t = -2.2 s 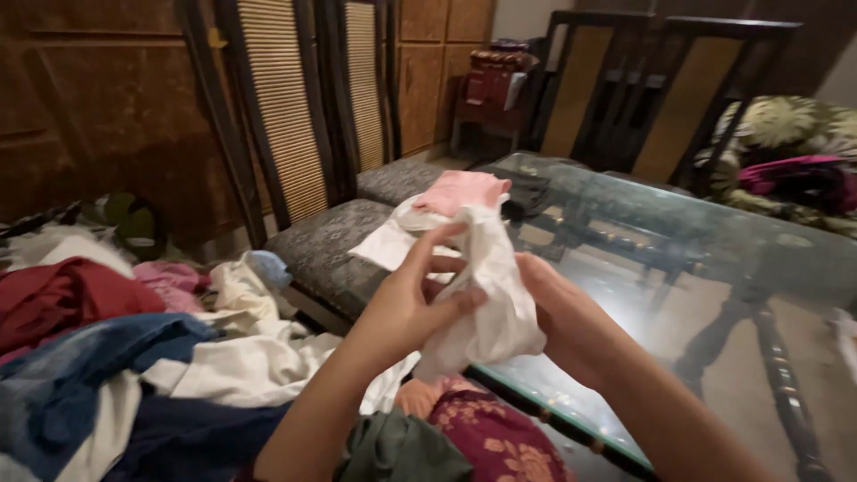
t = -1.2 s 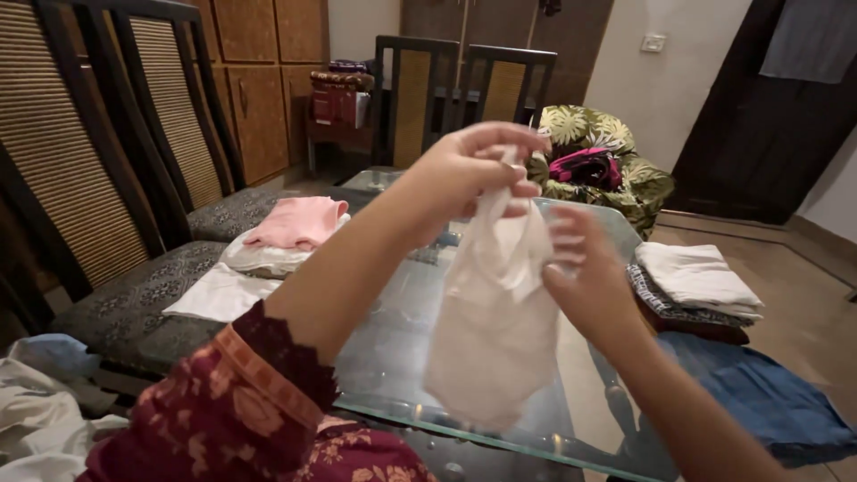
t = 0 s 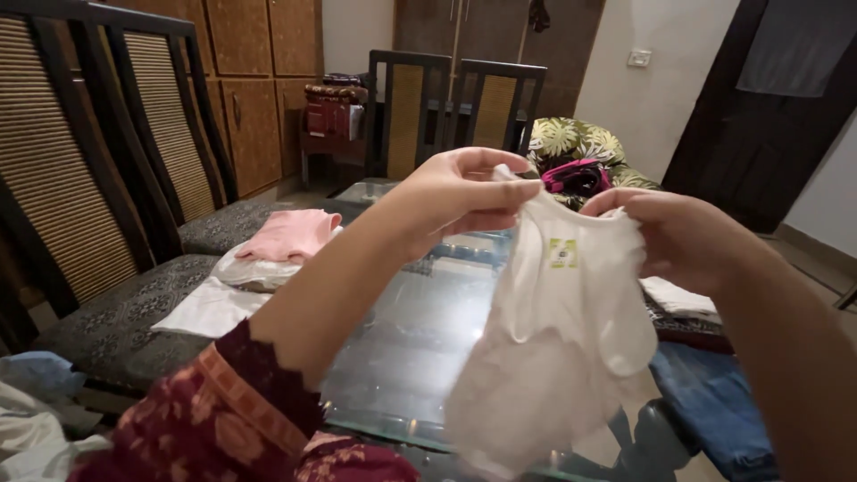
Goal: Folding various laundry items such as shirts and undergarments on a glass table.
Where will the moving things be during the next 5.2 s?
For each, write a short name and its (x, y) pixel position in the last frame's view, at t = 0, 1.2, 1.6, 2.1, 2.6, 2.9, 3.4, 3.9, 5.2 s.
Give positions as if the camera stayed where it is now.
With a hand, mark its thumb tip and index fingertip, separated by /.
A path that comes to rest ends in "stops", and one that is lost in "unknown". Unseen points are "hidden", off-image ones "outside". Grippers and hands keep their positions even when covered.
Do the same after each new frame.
white sleeveless undershirt: (552, 335) (522, 292) (548, 298) (597, 312) (570, 266) (614, 306) (573, 286) (590, 305) (485, 315)
left hand: (532, 183)/(531, 172) (456, 267)/(483, 260) (474, 215)/(468, 219) (497, 226)/(505, 199) (556, 143)/(495, 177) (516, 176)/(488, 193) (488, 222)/(460, 206) (504, 223)/(465, 199) (447, 329)/(424, 335)
right hand: (612, 236)/(584, 222) (604, 273)/(587, 266) (680, 244)/(625, 230) (718, 242)/(698, 254) (720, 216)/(707, 244) (802, 149)/(763, 160) (729, 216)/(718, 215) (766, 199)/(746, 206) (489, 365)/(485, 357)

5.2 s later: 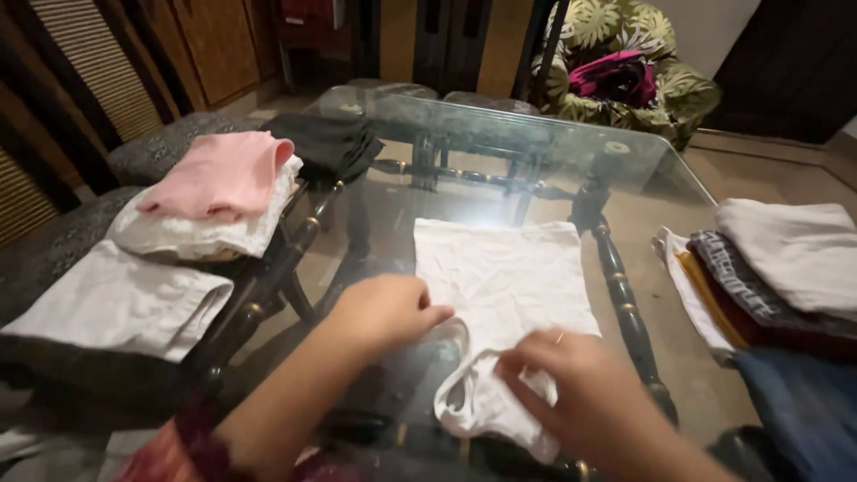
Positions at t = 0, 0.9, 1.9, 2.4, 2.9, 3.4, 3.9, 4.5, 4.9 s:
white sleeveless undershirt: (502, 301) (509, 313) (519, 343) (534, 385) (504, 357) (510, 346) (510, 344) stops
left hand: (449, 316)/(418, 318) (497, 461)/(478, 437) (497, 467)/(483, 427) outside (434, 281)/(450, 281) (435, 268)/(420, 267) (426, 261)/(427, 249) (434, 272)/(440, 258) (473, 291)/(472, 278)
right hand: (506, 379)/(501, 368) (501, 437)/(501, 422) outside/(583, 456) outside (567, 277)/(515, 270) (549, 283)/(555, 277) (568, 284)/(561, 272) (552, 257)/(542, 239) (492, 290)/(480, 266)

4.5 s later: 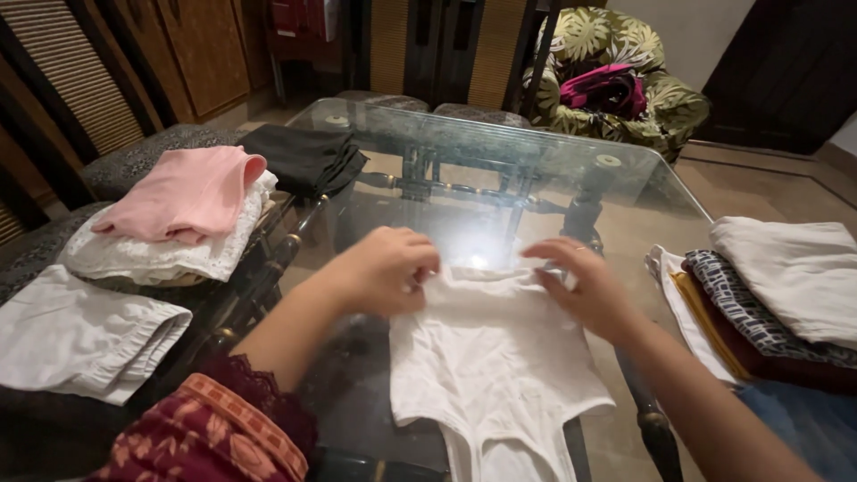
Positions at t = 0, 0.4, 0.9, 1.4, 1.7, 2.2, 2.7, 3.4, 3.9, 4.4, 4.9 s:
white sleeveless undershirt: (495, 364) (492, 371) (489, 372) (497, 363) (497, 365) (494, 361) (493, 345) (494, 341) (489, 351) (504, 346) (495, 323)
left hand: (417, 295)/(423, 280) (458, 317)/(457, 303) (450, 286)/(459, 287) (428, 258)/(433, 252) (415, 255)/(419, 248) (395, 253)/(390, 246) (397, 248)/(388, 246) (400, 239)/(394, 233) (418, 265)/(396, 264) (433, 262)/(419, 252) (421, 262)/(419, 219)
right hand: (542, 275)/(531, 257) (480, 313)/(467, 287) (473, 306)/(478, 294) (571, 242)/(557, 278) (547, 279)/(544, 284) (561, 294)/(560, 288) (572, 240)/(578, 231) (605, 241)/(598, 232) (543, 272)/(558, 270) (550, 268)/(564, 268) (575, 241)/(571, 260)

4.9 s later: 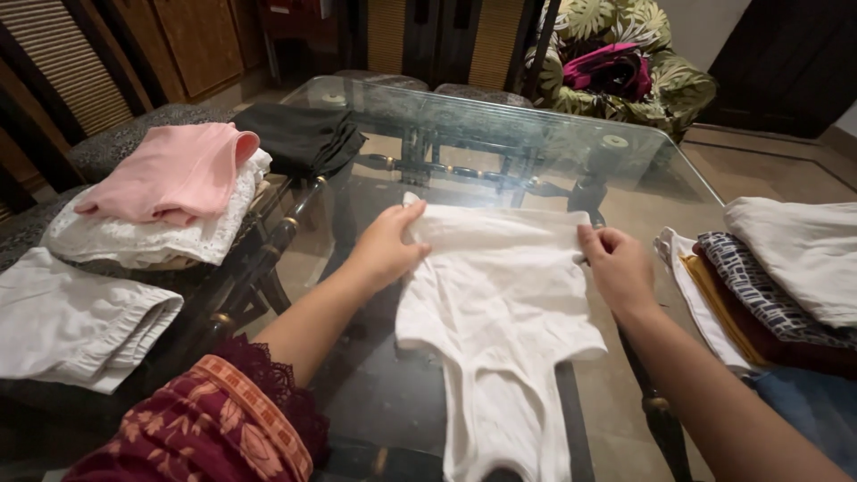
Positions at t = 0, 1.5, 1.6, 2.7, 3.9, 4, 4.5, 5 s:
white sleeveless undershirt: (499, 311) (491, 325) (490, 328) (493, 280) (482, 273) (478, 274) (486, 268) (494, 269)
left hand: (424, 247)/(421, 202) (443, 428)/(493, 367) (443, 429)/(493, 354) (471, 325)/(476, 319) (431, 262)/(447, 248) (431, 262)/(446, 245) (406, 224)/(395, 209) (440, 237)/(422, 227)
right hand: (584, 226)/(579, 246) (554, 354)/(530, 334) (548, 341)/(516, 327) (557, 316)/(537, 299) (532, 282)/(534, 268) (528, 283)/(526, 263) (564, 235)/(566, 219) (451, 274)/(460, 237)

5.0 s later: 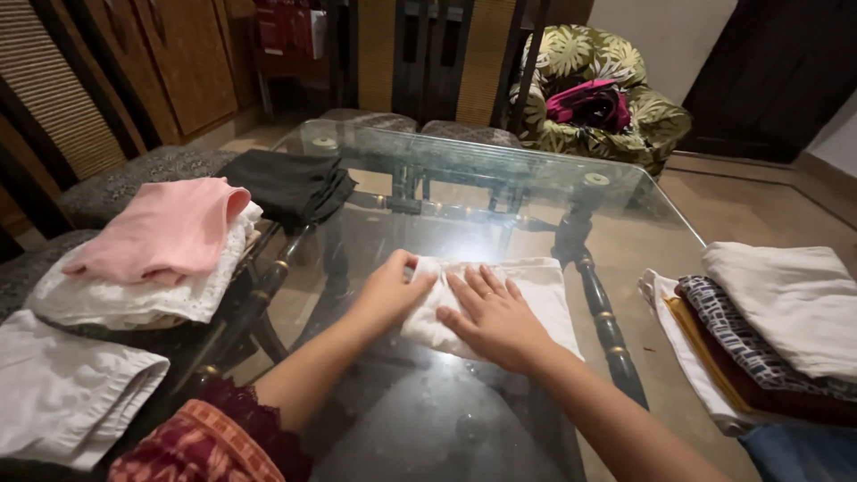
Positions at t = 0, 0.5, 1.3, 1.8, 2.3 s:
white sleeveless undershirt: (487, 308) (519, 313) (535, 312) stops
left hand: (432, 276)/(415, 266) (533, 279)/(528, 267) (545, 324)/(537, 289) (487, 262)/(470, 258) (557, 328)/(532, 287)
right hand: (444, 314)/(453, 275) (540, 257)/(514, 276) (561, 280)/(562, 284) (547, 274)/(562, 279) (551, 275)/(560, 285)

